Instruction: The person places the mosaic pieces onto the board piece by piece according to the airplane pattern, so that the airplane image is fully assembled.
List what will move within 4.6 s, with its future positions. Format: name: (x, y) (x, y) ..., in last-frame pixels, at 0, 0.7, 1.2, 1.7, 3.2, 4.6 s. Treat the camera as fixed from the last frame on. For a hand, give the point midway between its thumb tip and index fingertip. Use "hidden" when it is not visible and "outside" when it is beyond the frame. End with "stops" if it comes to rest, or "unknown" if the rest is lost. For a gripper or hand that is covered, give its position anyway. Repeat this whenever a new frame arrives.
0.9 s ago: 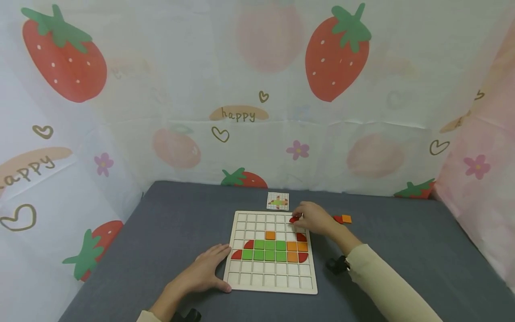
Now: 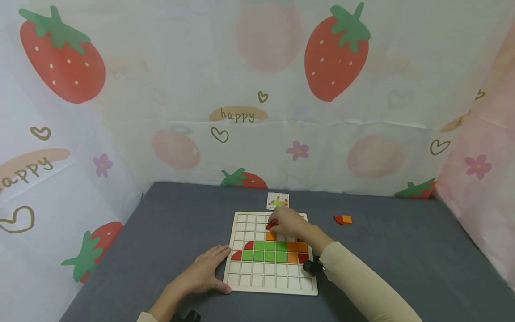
right hand: (265, 224) (265, 224) (265, 223) (264, 224) (332, 211) (339, 218)

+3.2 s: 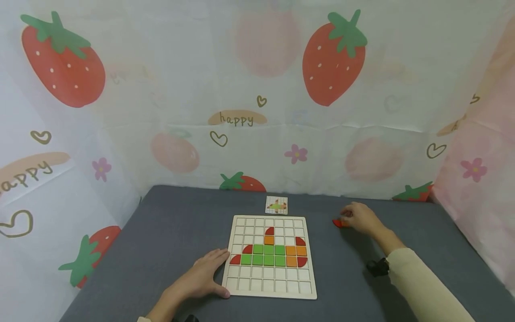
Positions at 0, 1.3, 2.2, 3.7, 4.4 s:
orange square mosaic piece: (345, 224) (347, 222) (342, 227) (304, 240) (279, 256)
right hand: (331, 213) (338, 221) (332, 225) (298, 236) (275, 252)

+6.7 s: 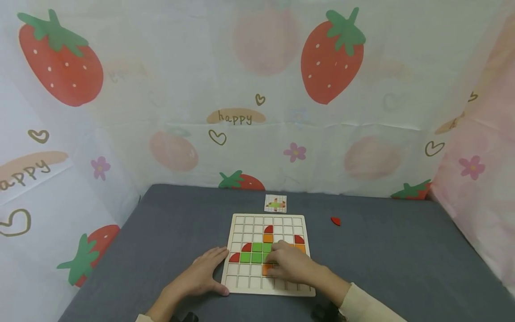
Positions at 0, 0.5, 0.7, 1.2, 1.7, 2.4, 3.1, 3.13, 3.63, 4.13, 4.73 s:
right hand: (263, 262) (289, 233) (302, 221) (323, 216) (328, 216) (326, 218) (329, 218) (329, 217) (327, 218) (326, 220) (319, 221)

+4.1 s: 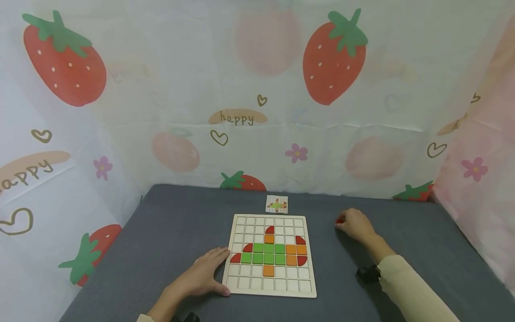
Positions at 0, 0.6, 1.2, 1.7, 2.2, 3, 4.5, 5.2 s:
red quarter-circle mosaic piece: (340, 220) (331, 222) (320, 227) (310, 231) (309, 232) (304, 236) (282, 256) (274, 265)
right hand: (328, 221) (320, 222) (309, 226) (302, 229) (301, 230) (295, 234) (275, 254) (268, 263)

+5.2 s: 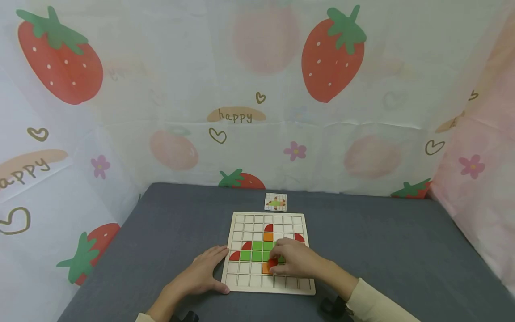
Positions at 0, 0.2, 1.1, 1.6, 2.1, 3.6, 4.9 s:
red quarter-circle mosaic piece: (273, 263) (271, 264) (269, 267) (270, 269) (268, 271) hidden (268, 280)
right hand: (267, 261) (265, 261) (264, 263) (265, 267) (263, 268) (266, 275) (265, 274)

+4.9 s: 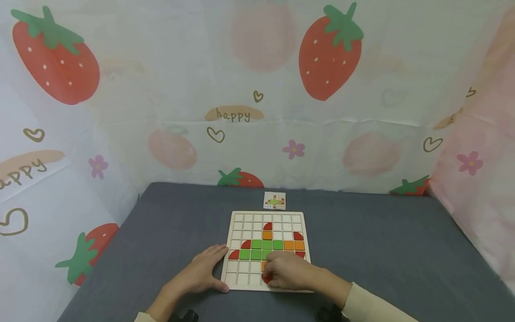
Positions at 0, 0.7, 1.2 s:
right hand: (264, 273) (265, 268) (286, 246)

